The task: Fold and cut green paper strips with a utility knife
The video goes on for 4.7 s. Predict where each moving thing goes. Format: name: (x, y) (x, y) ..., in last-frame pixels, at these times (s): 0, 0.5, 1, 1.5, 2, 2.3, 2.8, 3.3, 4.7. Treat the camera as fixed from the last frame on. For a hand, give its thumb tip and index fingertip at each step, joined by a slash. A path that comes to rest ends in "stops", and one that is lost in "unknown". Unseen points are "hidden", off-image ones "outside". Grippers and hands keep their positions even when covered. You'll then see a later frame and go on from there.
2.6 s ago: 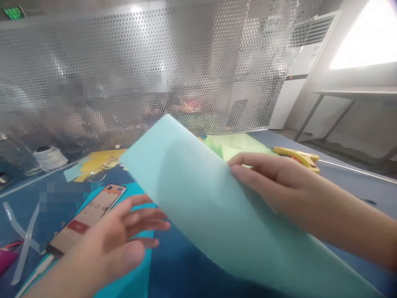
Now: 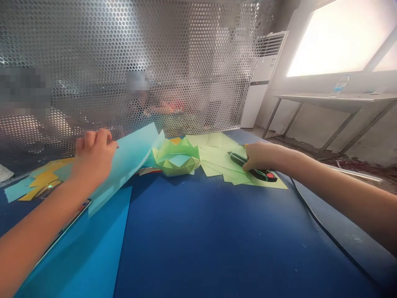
light blue paper sheets: (121, 161) (119, 170) (126, 152) (117, 155) (115, 158) stops
green origami lotus bowl: (177, 158) (177, 158) (177, 158) (177, 158) (181, 165) (171, 163) (158, 158) stops
stack of green paper strips: (211, 152) (211, 152) (211, 152) (211, 152) (214, 164) (215, 151) (165, 182) (131, 208) hidden
left hand: (123, 156)/(118, 148) (141, 181)/(141, 167) (141, 166)/(148, 152) (148, 168)/(150, 153) (164, 178)/(166, 167) (161, 170)/(157, 162) (185, 171)/(193, 171) (177, 188)/(183, 170) (176, 186)/(184, 189)
right hand: (242, 166)/(245, 162) (240, 169)/(243, 164) (243, 166)/(246, 161) (236, 159)/(238, 153) (216, 162)/(215, 156) (218, 147)/(218, 143) (197, 171)/(187, 137) (202, 144)/(203, 138) unknown

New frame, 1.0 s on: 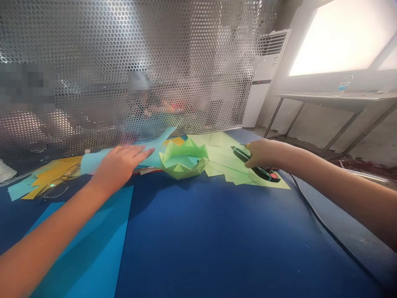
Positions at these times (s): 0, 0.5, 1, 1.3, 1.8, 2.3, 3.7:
light blue paper sheets: (127, 151) (119, 155) (117, 157) stops
green origami lotus bowl: (183, 160) (183, 160) (183, 165) (173, 163) (160, 158) stops
stack of green paper strips: (215, 154) (215, 154) (217, 164) (218, 150) (168, 183) (134, 208) hidden
left hand: (142, 166)/(149, 152) (149, 167)/(151, 152) (165, 177)/(167, 167) (163, 170)/(159, 162) (187, 171)/(195, 171) (179, 188)/(185, 170) (177, 186)/(186, 189)
right hand: (245, 166)/(248, 161) (238, 159)/(240, 153) (217, 162)/(217, 155) (220, 147)/(220, 143) (199, 171)/(189, 136) (204, 143)/(205, 137) unknown

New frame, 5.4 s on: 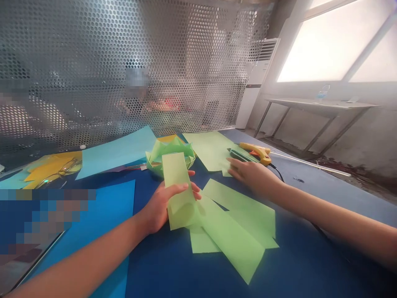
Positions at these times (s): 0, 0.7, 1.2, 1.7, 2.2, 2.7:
stack of green paper strips: (179, 190) (179, 189) (179, 189) (178, 187) (160, 176) (161, 176)
bunch of loose green paper strips: (233, 228) (233, 228) (228, 229) (227, 232) (217, 235) (213, 230)
left hand: (189, 180)/(193, 180) (189, 181)/(193, 175) (189, 179)/(189, 166) (186, 176)/(189, 167) (174, 170)/(172, 165) (176, 170)/(175, 165)

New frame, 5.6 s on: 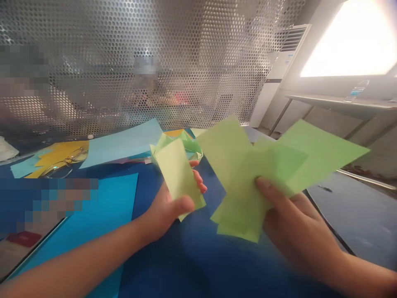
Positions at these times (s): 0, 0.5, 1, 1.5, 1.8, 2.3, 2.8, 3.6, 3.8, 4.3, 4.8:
stack of green paper strips: (179, 176) (207, 197) (199, 176) (201, 188) (201, 191) (202, 190) (224, 208) (233, 205) (234, 213) (227, 206) (237, 203)
left hand: (196, 191)/(199, 166) (230, 201)/(226, 190) (224, 181)/(221, 186) (221, 192)/(211, 172) (222, 186)/(216, 177) (229, 206)/(226, 190) (247, 211)/(249, 206) (244, 230)/(249, 231) (260, 239)/(258, 227) (239, 218)/(243, 215) (239, 208)/(252, 226)

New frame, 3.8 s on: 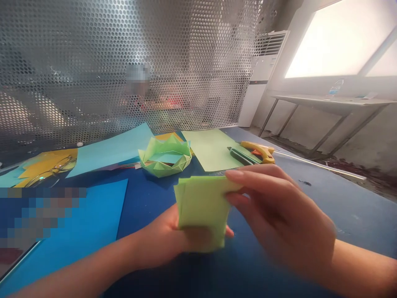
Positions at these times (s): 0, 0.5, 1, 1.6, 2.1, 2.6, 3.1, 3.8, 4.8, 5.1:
stack of green paper strips: (202, 210) (200, 204) (206, 201) (205, 202) (206, 211) (198, 225) (199, 228) (204, 236) (196, 246) (191, 246)
left hand: (224, 232)/(230, 222) (212, 215)/(219, 212) (211, 205)/(225, 221) (218, 215)/(226, 228) (240, 238)/(234, 253) (213, 221)/(225, 254) (207, 208)/(225, 253) (211, 216)/(224, 287) (204, 261)/(221, 289) (191, 259)/(213, 271)
right hand: (234, 191)/(223, 173) (224, 192)/(216, 167) (241, 185)/(223, 170) (233, 190)/(218, 165) (221, 190)/(213, 183) (222, 212)/(204, 213) (226, 225)/(200, 212) (243, 283)/(188, 208) (217, 260)/(203, 241) (215, 251)/(203, 234)

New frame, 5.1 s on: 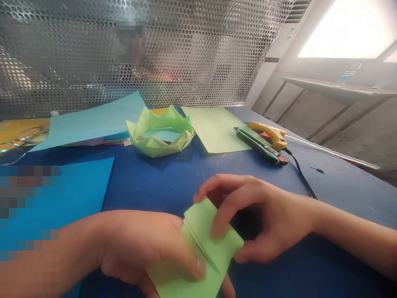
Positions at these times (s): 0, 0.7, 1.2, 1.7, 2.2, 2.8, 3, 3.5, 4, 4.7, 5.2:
stack of green paper strips: (200, 252) (198, 256) (207, 225) (208, 218) (204, 213) (244, 191) (237, 185) (229, 216) (223, 235) (216, 241) (209, 237)
left hand: (198, 268)/(237, 297) (209, 277)/outside (217, 259)/(238, 284) (224, 254)/(249, 265) (227, 260)/(244, 229) (212, 220)/(207, 236) (230, 231)/(211, 232) (230, 219)/(250, 266) (251, 217)/outside (230, 215)/outside (220, 203)/(231, 244)
right hand: (236, 264)/(218, 237) (239, 282)/(218, 245) (243, 187)/(209, 146) (224, 161)/(207, 144) (223, 163)/(207, 144) (255, 166)/(244, 134) (248, 170)/(245, 132) (230, 196)/(209, 165) (236, 222)/(196, 187) (228, 215)/(192, 198) (247, 220)/(202, 178)

